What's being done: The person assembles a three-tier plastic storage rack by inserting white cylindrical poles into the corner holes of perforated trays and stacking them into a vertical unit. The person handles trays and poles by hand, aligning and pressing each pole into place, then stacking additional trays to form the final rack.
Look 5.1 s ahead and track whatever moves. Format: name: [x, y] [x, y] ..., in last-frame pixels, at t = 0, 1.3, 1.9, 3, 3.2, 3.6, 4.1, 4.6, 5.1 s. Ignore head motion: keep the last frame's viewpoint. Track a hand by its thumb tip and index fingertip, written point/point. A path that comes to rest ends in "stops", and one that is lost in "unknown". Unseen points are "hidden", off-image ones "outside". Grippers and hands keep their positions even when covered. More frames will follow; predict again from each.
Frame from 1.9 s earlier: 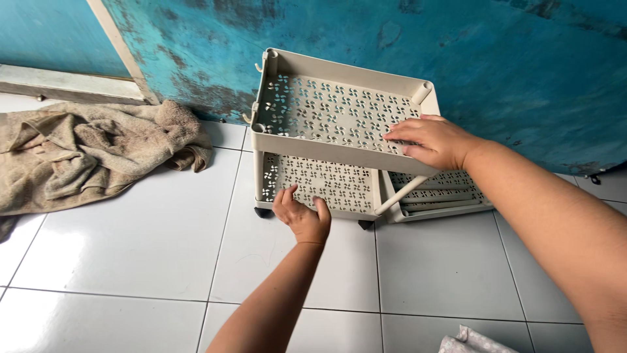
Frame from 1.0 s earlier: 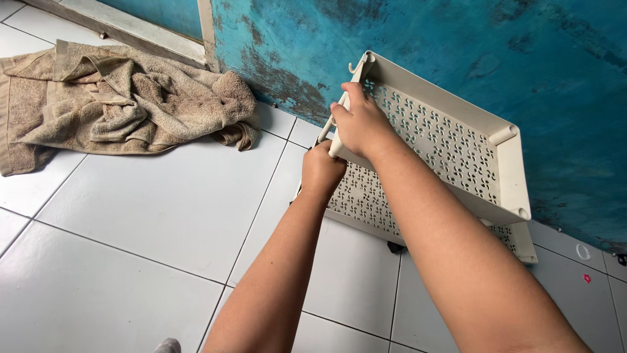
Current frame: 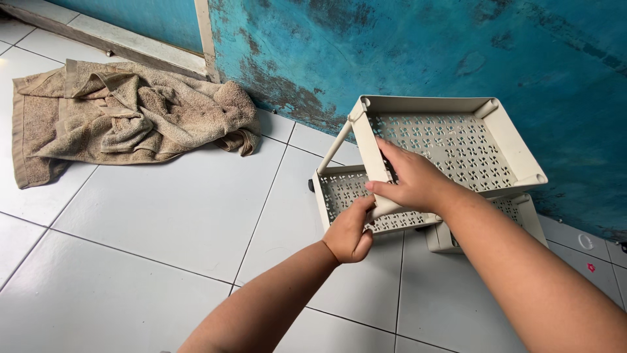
white two-tier wheeled rack: [431, 167] [406, 186] [421, 176] [425, 168] [423, 168] [402, 148] [410, 168] stops
left hand: [365, 230]/[376, 198] [363, 145]/[359, 150] [367, 134]/[354, 128] [344, 181]/[354, 193] [337, 177]/[349, 186] [307, 142]/[323, 157] [311, 183]/[295, 184] [423, 252]/[418, 246] [443, 276]/[439, 268]
right hand: [369, 188]/[370, 134] [342, 100]/[351, 122] [353, 81]/[358, 99] [351, 140]/[369, 111] [343, 144]/[365, 110] [316, 110]/[340, 99] [468, 137]/[483, 118] [533, 267]/[537, 266] [489, 244]/[482, 238]

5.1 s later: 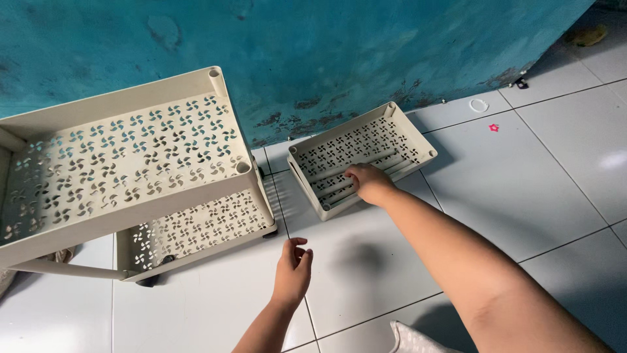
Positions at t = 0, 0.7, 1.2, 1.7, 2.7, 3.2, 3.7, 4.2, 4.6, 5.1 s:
white perforated tray: [361, 155] [365, 166] [364, 172] [358, 195] [282, 22] outside outside outside outside outside
bunch of white poles: [353, 177] [382, 188] [377, 189] [371, 152] outside hidden hidden hidden hidden hidden
white plastic pole: hidden hidden hidden hidden hidden hidden hidden hidden [176, 168] [151, 91]
left hand: [309, 253]/[304, 245] [339, 223]/[321, 218] [340, 229]/[324, 232] [323, 232]/[318, 226] [120, 85]/[124, 69] outside outside outside outside outside
right hand: [356, 181]/[349, 178] [375, 213]/[353, 190] [355, 218]/[337, 204] [350, 177]/[343, 168] [566, 21]/[601, 8] [248, 72]/[229, 51] [107, 181]/[78, 159] [112, 203]/[73, 172] [119, 205]/[120, 182] [118, 94]/[120, 75]

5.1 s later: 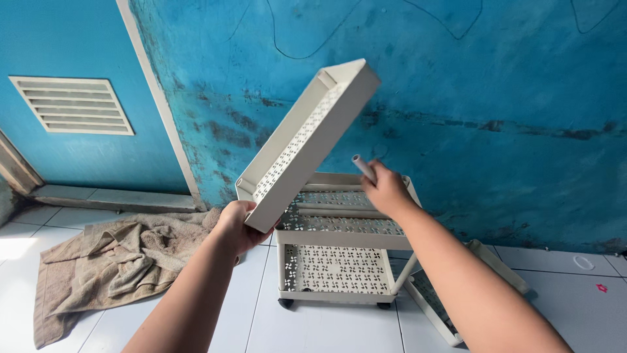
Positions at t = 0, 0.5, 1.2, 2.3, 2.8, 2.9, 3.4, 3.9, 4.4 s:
white perforated tray: [306, 145] [361, 174] [368, 157] [356, 145] [360, 144] [362, 144] [359, 137] [321, 111] [336, 114]
white plastic pole: [377, 181] [461, 182] [470, 162] [414, 210] [422, 216] [422, 216] [412, 212] [382, 188] [388, 201]
left hand: [254, 207]/[268, 211] [264, 175]/[287, 192] [263, 150]/[291, 150] [294, 130]/[305, 162] [310, 130]/[320, 157] [313, 131]/[321, 159] [329, 128]/[332, 159] [283, 121]/[292, 150] [328, 146]/[316, 171]
right hand: [362, 179]/[365, 171] [438, 167]/[445, 146] [454, 155]/[453, 154] [360, 188]/[366, 166] [367, 186]/[379, 186] [367, 189]/[380, 194] [371, 178]/[370, 197] [356, 180]/[374, 188] [368, 189]/[376, 215]

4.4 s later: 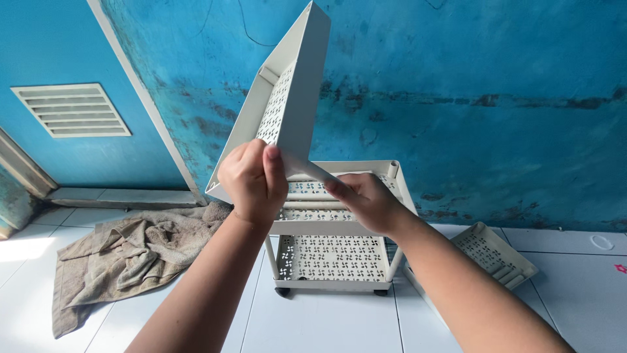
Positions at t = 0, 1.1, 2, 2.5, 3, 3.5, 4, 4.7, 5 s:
white perforated tray: [279, 108] [300, 140] [220, 141] [226, 142] [233, 148] [246, 147] [251, 153] [238, 148] [214, 149]
white plastic pole: [353, 194] [365, 198] [258, 184] [229, 168] [230, 105] [272, 117] [321, 130] [320, 79] [291, 90]
white plastic pole: hidden hidden [325, 208] [328, 211] [334, 183] [337, 217] [342, 219] [327, 208] [303, 209]
left hand: [272, 142]/[266, 168] [294, 156]/[284, 182] [128, 145]/[161, 161] [118, 151]/[152, 145] [122, 150]/[160, 138] [155, 165]/[191, 154] [195, 160]/[229, 157] [187, 156]/[229, 160] [161, 155]/[205, 155]
right hand: [328, 183]/[345, 208] [319, 184]/[334, 197] [369, 208]/[369, 202] [366, 219]/[361, 206] [362, 191]/[371, 197] [349, 222]/[369, 218] [347, 227]/[363, 220] [334, 216]/[360, 212] [301, 219]/[327, 216]

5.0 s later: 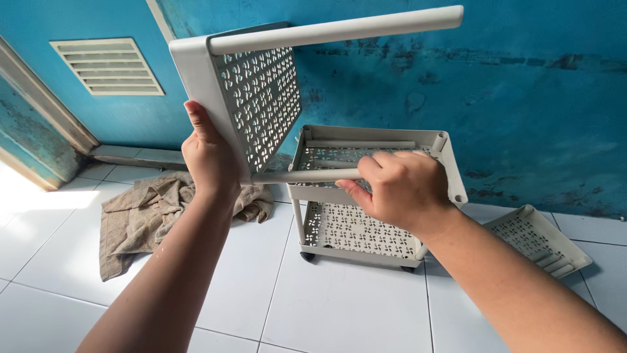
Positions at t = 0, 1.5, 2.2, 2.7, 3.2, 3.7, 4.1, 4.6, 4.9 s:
white perforated tray: [245, 103] [225, 105] [235, 121] [233, 108] [232, 123] [246, 131] [246, 150] [188, 121] [181, 126]
white plastic pole: [335, 31] [325, 59] [303, 34] [347, 78] [298, 34] [333, 76] [312, 80] [186, 47] [82, 62]
white plastic pole: [343, 175] [319, 189] [334, 174] [326, 192] [333, 166] [331, 191] [337, 193] [271, 167] [207, 176]
white plastic pole: [338, 165] [338, 165] [338, 165] [338, 165] [338, 165] [338, 165] [338, 165] [338, 165] [368, 162]
left hand: [189, 106]/[236, 111] [175, 123]/[221, 138] [180, 127]/[224, 135] [195, 133]/[234, 145] [184, 126]/[224, 132] [213, 130]/[246, 152] [207, 151]/[240, 157] [127, 153]/[153, 139] [111, 162]/[136, 137]
right hand: [340, 186]/[370, 184] [305, 192]/[326, 204] [303, 186]/[328, 181] [297, 189]/[333, 211] [307, 176]/[325, 167] [298, 202]/[334, 204] [301, 206]/[337, 204] [384, 120]/[396, 107] [399, 164]/[400, 153]

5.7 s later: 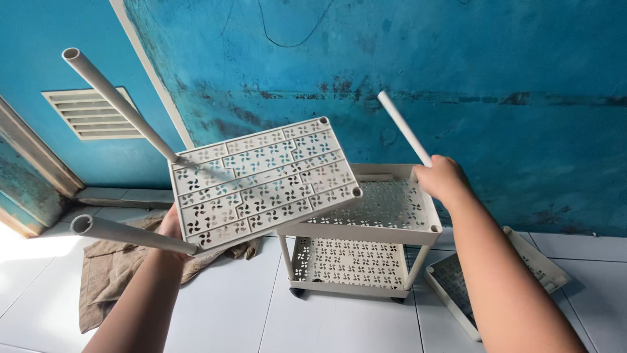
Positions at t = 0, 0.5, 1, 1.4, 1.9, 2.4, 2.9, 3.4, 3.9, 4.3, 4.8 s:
white perforated tray: [263, 181] [313, 192] [303, 165] [292, 127] [289, 152] [296, 199] [299, 207] [298, 203] [295, 204] [291, 201] [297, 203]
white plastic pole: [122, 106] [220, 111] [226, 63] [221, 41] [279, 38] [287, 83] [274, 94] [282, 92] [280, 92] [278, 84] [281, 88]
white plastic pole: [135, 236] [194, 164] [168, 119] [134, 86] [186, 61] [207, 98] [196, 119] [204, 114] [203, 113] [200, 105] [205, 109]
white plastic pole: [413, 142] [405, 165] [408, 160] [428, 143] [533, 153] [465, 151] [379, 135] [363, 137] [369, 149] [365, 153] [365, 153]
left hand: [189, 189]/[214, 189] [230, 200]/[247, 202] [231, 197]/[255, 185] [275, 157]/[284, 157] [264, 158]/[273, 160] [260, 192]/[270, 193] [260, 204]/[271, 203] [260, 198]/[272, 197] [260, 199]/[269, 198] [255, 197]/[264, 200] [258, 198]/[269, 197]
right hand: [419, 171]/[428, 170] [386, 192]/[389, 188] [376, 186]/[394, 184] [397, 161]/[394, 172] [457, 144]/[455, 153] [427, 148]/[429, 180] [364, 156]/[384, 179] [354, 168]/[374, 187] [361, 167]/[360, 183] [355, 166]/[367, 190] [354, 157]/[378, 182]

